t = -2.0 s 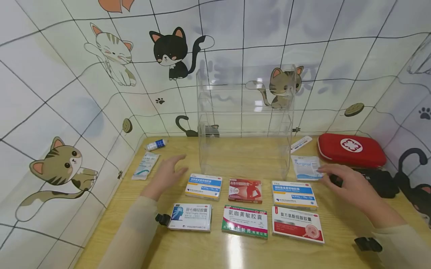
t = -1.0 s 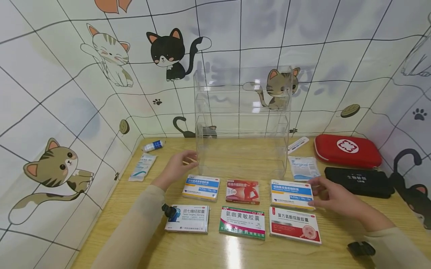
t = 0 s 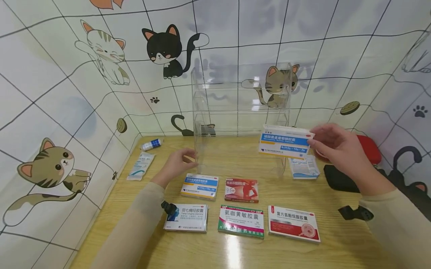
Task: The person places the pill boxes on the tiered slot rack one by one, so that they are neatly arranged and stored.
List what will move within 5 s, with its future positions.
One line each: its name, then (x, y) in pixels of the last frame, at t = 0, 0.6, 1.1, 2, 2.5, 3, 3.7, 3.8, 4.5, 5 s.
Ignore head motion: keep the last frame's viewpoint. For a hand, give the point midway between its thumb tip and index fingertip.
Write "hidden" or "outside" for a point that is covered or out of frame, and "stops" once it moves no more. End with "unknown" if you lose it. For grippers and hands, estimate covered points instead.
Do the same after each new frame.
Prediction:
white, blue and yellow pill box: (286, 141) (245, 71) (223, 64) (223, 72) stops
white and red pill box: (294, 223) (294, 223) (294, 223) (294, 223) (294, 223) (294, 223) (294, 222) (294, 222) (295, 204) (288, 134)
right hand: (312, 137) (269, 66) (243, 56) (250, 70) (279, 137) (308, 196) (309, 220) (311, 221) (317, 197) (315, 131)

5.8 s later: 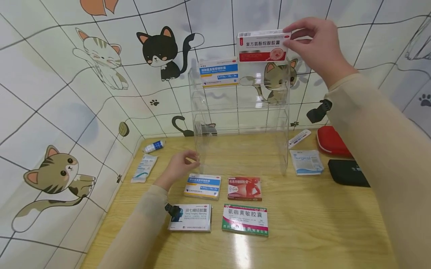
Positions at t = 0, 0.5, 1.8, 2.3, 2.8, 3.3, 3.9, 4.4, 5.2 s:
white and red pill box: (263, 46) (263, 50) (263, 68) stops
small red pill box: (244, 188) (244, 188) (244, 188) (244, 188) (244, 188) (244, 187) (247, 185) (242, 144) (223, 86)
right hand: (289, 35) (287, 38) (281, 64) (269, 145) (262, 179) (261, 182) (264, 179) (262, 139) (242, 79)

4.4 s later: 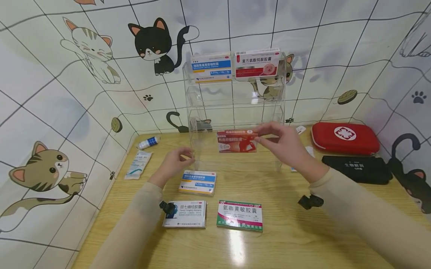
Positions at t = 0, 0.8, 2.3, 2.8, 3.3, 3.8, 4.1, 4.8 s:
small red pill box: (237, 141) (219, 82) (211, 93) stops
green, white and magenta pill box: (240, 215) (240, 215) (240, 215) (240, 215) (241, 215) (243, 204) (248, 159) (257, 69)
right hand: (258, 135) (237, 74) (247, 145) (262, 196) (261, 214) (265, 198) (272, 155) (281, 63)

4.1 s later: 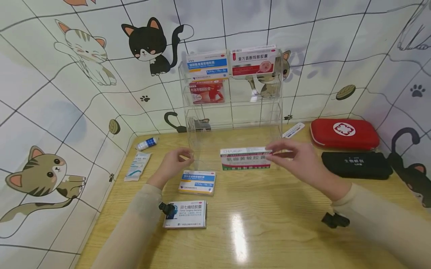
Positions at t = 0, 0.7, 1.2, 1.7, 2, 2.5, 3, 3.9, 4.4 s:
green, white and magenta pill box: (246, 158) (253, 67) (249, 79) (251, 85) stops
white, blue and yellow pill box: (197, 182) (197, 182) (197, 182) (197, 182) (197, 182) (197, 182) (197, 182) (202, 180) (216, 165)
right hand: (270, 154) (277, 60) (270, 70) (270, 78) (269, 82) (236, 131) (217, 168) (216, 177) (232, 158)

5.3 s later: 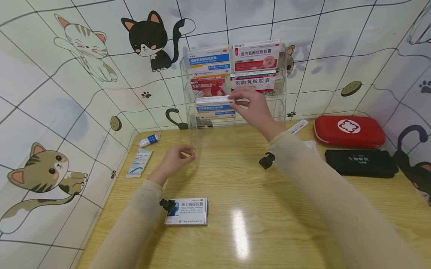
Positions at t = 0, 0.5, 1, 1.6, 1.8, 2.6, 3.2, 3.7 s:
white pill box with blue head picture: (186, 211) (186, 211) (186, 211) (186, 211) (186, 211) (202, 204) (235, 142) (261, 90)
right hand: (232, 101) (232, 107) (221, 150) (206, 206) (202, 209) (220, 195) (257, 135) (283, 86)

